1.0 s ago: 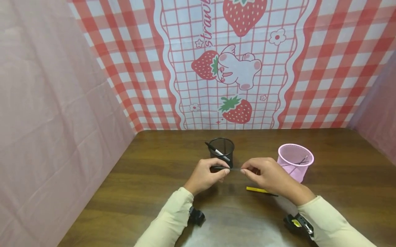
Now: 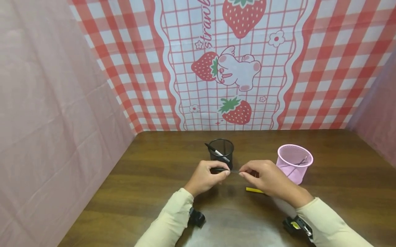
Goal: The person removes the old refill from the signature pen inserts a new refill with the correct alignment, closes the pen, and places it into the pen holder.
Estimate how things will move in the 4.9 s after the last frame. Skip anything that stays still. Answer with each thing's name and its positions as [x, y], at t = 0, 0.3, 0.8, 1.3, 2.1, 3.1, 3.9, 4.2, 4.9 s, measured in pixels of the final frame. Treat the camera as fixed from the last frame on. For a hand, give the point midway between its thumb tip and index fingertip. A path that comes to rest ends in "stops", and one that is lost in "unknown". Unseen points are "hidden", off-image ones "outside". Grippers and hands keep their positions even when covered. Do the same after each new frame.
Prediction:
thin pen refill: [235, 172] [236, 172] [237, 170] [237, 170] [238, 170] [238, 168] stops
right hand: [243, 174] [245, 173] [249, 173] [249, 174] [252, 172] [254, 170] stops

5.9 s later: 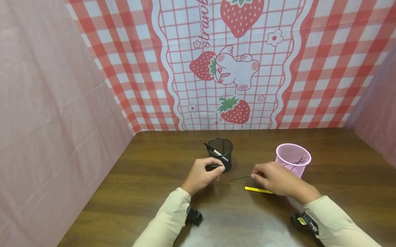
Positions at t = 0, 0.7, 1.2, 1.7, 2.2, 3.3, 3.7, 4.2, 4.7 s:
right hand: [255, 177] [257, 182] [256, 181] [255, 176] [261, 171] [279, 153] [286, 150] [286, 154] [292, 159]

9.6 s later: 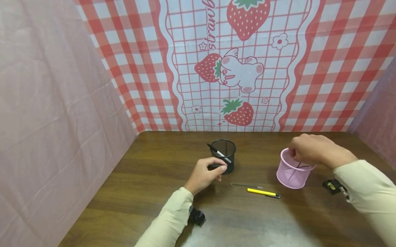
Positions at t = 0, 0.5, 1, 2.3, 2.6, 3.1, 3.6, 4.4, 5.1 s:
thin pen refill: hidden hidden hidden [298, 159] [300, 155] [297, 152] [280, 153] [264, 161] [259, 164]
right hand: [297, 158] [302, 158] [298, 159] [314, 158] [318, 158] [314, 158] [293, 158] [278, 168] [259, 172]

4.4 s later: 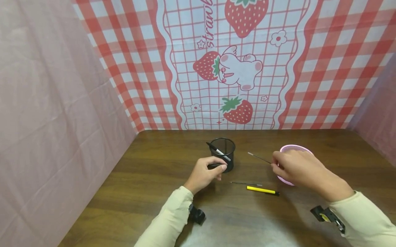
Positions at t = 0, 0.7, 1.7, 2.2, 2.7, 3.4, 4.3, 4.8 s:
thin pen refill: [263, 159] [258, 162] [253, 161] [250, 162] [249, 164] [246, 166] [241, 168] [241, 168]
right hand: [277, 166] [259, 169] [247, 164] [242, 165] [240, 166] [239, 169] [251, 171] [252, 170]

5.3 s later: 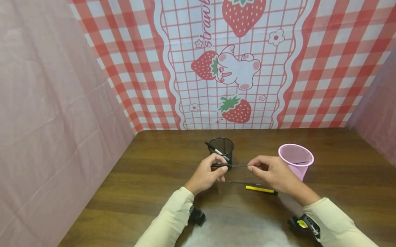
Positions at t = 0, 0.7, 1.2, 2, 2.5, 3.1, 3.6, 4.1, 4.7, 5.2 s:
yellow pen barrel: [261, 189] [261, 189] [261, 189] [261, 189] [261, 189] [261, 189] [261, 189] [258, 192] [257, 189] [256, 182]
right hand: [251, 168] [248, 170] [244, 172] [242, 172] [244, 167] [256, 171] [262, 186] [263, 193] [262, 189] [262, 183]

